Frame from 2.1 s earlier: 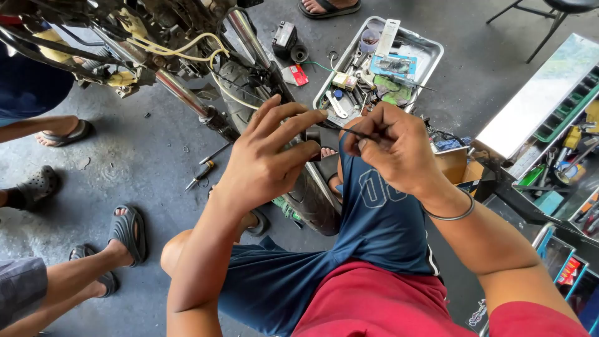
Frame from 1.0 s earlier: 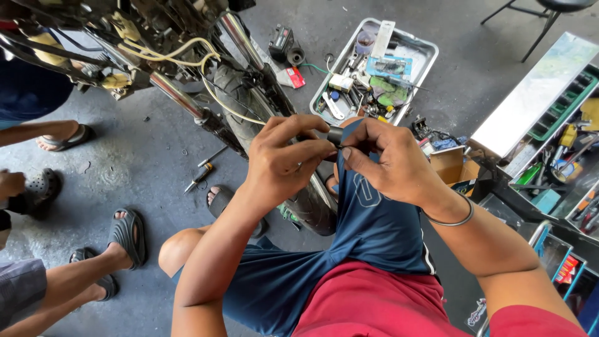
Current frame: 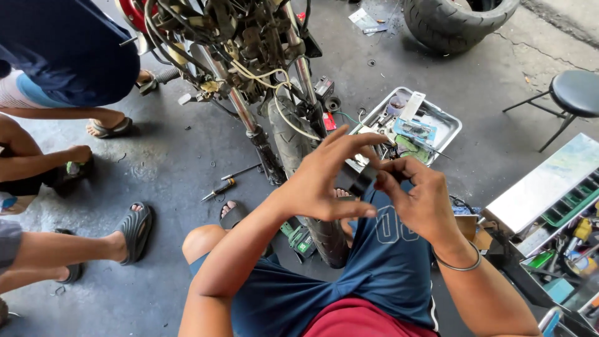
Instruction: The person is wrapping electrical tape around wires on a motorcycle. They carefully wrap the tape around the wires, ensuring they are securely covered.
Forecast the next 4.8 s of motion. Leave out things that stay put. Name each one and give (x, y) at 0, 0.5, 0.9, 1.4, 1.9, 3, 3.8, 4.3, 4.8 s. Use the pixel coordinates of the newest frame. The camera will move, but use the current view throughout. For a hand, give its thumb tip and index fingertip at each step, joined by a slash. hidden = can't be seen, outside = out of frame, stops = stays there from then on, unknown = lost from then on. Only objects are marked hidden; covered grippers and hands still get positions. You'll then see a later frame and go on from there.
roll of black electrical tape: (356, 178) (344, 191) (356, 171) (349, 195) (335, 185) (322, 196) (329, 200) (319, 201) (342, 176)
cream and black wire bundle: (309, 136) (315, 149) (318, 150) (316, 150) (312, 152) (307, 159) (308, 158) (305, 164) (312, 157)
left hand: (379, 217)/(383, 135) (359, 193)/(353, 199) (353, 187)/(352, 186) (353, 187)/(337, 179) (341, 188)/(341, 187) (326, 197)/(325, 204) (312, 196)/(331, 162) (317, 201)/(317, 212) (327, 185)/(333, 174)
right hand: (375, 174)/(378, 175) (368, 185)/(370, 184) (367, 191)/(365, 197) (372, 184)/(370, 186) (361, 183)/(358, 191) (345, 192)/(341, 201) (341, 190)/(331, 204) (340, 191)/(339, 201) (339, 192)/(339, 215)

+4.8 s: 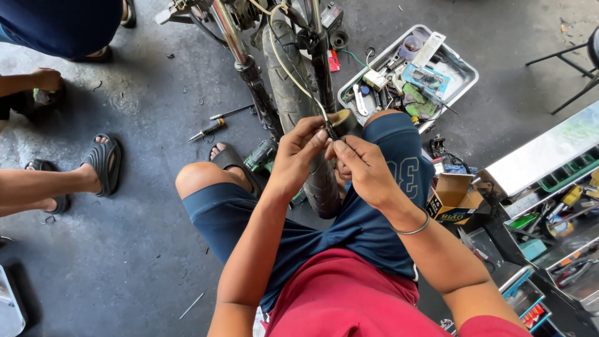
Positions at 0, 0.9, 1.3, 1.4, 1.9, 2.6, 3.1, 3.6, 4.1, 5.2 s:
roll of black electrical tape: (343, 122) (315, 140) (304, 139) (303, 139) (332, 121) (310, 137) (300, 120) (307, 136) (284, 135) (289, 123)
cream and black wire bundle: (311, 96) (302, 102) (300, 101) (299, 102) (302, 99) (301, 102) (298, 103) (294, 101) (294, 102) (285, 92)
left hand: (325, 132)/(333, 119) (320, 144)/(312, 160) (310, 134)/(313, 141) (310, 134)/(312, 142) (315, 132)/(318, 109) (302, 134)/(305, 158) (302, 131)/(302, 134) (317, 133)/(304, 92) (302, 133)/(290, 145) (290, 121)/(296, 135)
right hand: (338, 141)/(334, 167) (333, 138)/(329, 142) (329, 135)/(319, 150) (330, 134)/(319, 151) (329, 143)/(322, 154) (325, 133)/(320, 138) (325, 139)/(320, 156) (320, 132)/(309, 149) (322, 127)/(317, 135) (310, 123)/(307, 129)

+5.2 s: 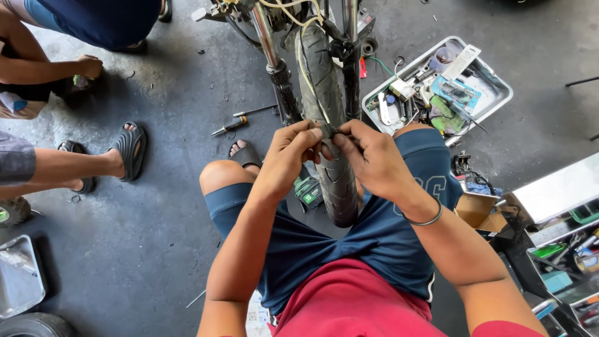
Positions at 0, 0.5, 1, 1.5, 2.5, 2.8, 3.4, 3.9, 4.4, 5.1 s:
roll of black electrical tape: (319, 132) (336, 117) (316, 128) (307, 111) (314, 118) (325, 97) (306, 115) (333, 91) (302, 107) (296, 95)
cream and black wire bundle: (318, 101) (319, 98) (313, 92) (315, 94) (310, 92) (311, 91) (307, 85) (307, 81) (301, 66) (292, 55)
left hand: (320, 130)/(324, 144) (326, 125)/(323, 126) (335, 122)/(318, 94) (317, 113)/(312, 122) (318, 115)/(320, 126) (314, 105)/(317, 105) (300, 101)/(306, 108) (313, 99)/(323, 84) (289, 86)/(291, 101) (296, 81)/(302, 101)
right hand: (340, 134)/(336, 140) (346, 136)/(336, 154) (340, 134)/(321, 133) (345, 123)/(333, 145) (340, 113)/(333, 131) (334, 122)/(325, 136) (328, 114)/(321, 129) (327, 114)/(322, 131) (329, 107)/(324, 128) (319, 96)/(319, 97)

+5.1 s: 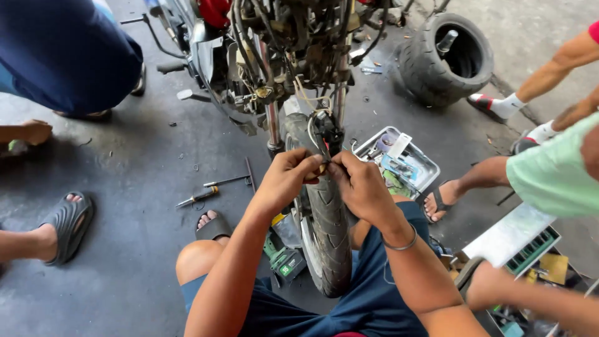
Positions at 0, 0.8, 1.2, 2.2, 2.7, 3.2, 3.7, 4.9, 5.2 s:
roll of black electrical tape: (318, 168) (333, 157) (322, 162) (313, 152) (305, 141) (307, 144) (298, 138) (312, 130) (300, 139)
cream and black wire bundle: (313, 137) (313, 136) (315, 134) (318, 130) (322, 128) (324, 114) (318, 125) (321, 121) (322, 119)
left hand: (321, 157)/(322, 173) (328, 157)/(330, 129) (331, 153)/(332, 169) (309, 142)/(315, 150) (317, 136)/(314, 137) (309, 130)/(296, 119) (313, 139)/(300, 138) (293, 123)/(329, 128) (297, 124)/(306, 121)
right hand: (332, 168)/(330, 169) (335, 168)/(331, 181) (332, 162)/(328, 170) (329, 155)/(319, 166) (330, 153)/(322, 165) (321, 148)/(313, 160) (329, 151)/(321, 162) (312, 153)/(307, 162) (320, 144)/(317, 159)

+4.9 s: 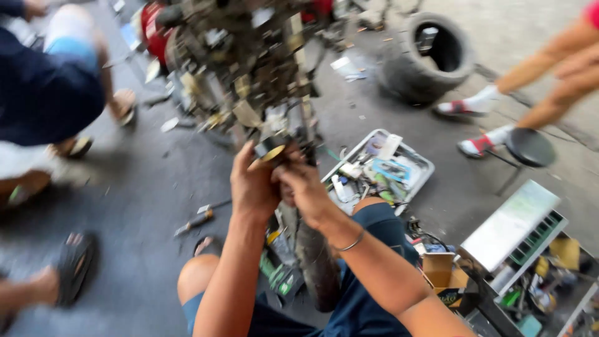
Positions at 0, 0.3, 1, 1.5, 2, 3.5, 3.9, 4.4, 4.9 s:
roll of black electrical tape: (271, 151) (265, 160) (268, 165) (265, 151) (293, 147) (269, 159) (256, 144) (288, 142) (261, 148)
left hand: (250, 146)/(289, 146) (258, 146)/(270, 142) (270, 156)/(271, 166) (273, 152)/(274, 154) (271, 153)/(276, 143) (264, 151)/(267, 153) (263, 145)/(268, 144) (271, 145)/(278, 144) (244, 140)/(255, 137)
right hand: (277, 172)/(273, 181) (281, 163)/(279, 178) (286, 163)/(281, 174) (283, 161)/(281, 174) (278, 163)/(275, 176) (285, 162)/(284, 163) (284, 159)/(278, 169) (278, 157)/(274, 161) (277, 152)/(273, 156)

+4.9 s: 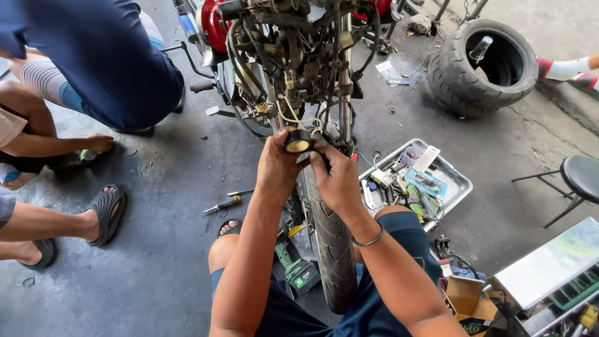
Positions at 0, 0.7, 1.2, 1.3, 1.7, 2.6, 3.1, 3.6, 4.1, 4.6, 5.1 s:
roll of black electrical tape: (299, 142) (289, 138) (331, 141) (331, 142) (319, 143) (299, 145) (307, 152) hidden hidden hidden (296, 161)
cream and black wire bundle: (314, 126) (314, 131) (319, 128) (320, 130) (314, 131) (315, 133) (314, 131) (300, 131) (298, 135) (309, 142) (312, 141)
left hand: (283, 132)/(295, 130) (301, 133)/(301, 137) (309, 140)/(309, 143) (318, 140)/(314, 143) (313, 145)/(317, 141) (299, 129)/(297, 130) (307, 135)/(310, 145) (295, 142)/(298, 162) (293, 147)/(292, 166) (292, 167)/(292, 162) (310, 147)/(313, 148)
right hand: (315, 147)/(310, 151) (314, 155)/(312, 162) (318, 146)/(314, 152) (316, 150)/(312, 161) (314, 151)/(308, 152) (315, 152)/(309, 152) (319, 147)/(318, 138) (303, 141)/(305, 141) (301, 137)/(301, 140) (300, 163)/(304, 163) (306, 166)/(304, 167)

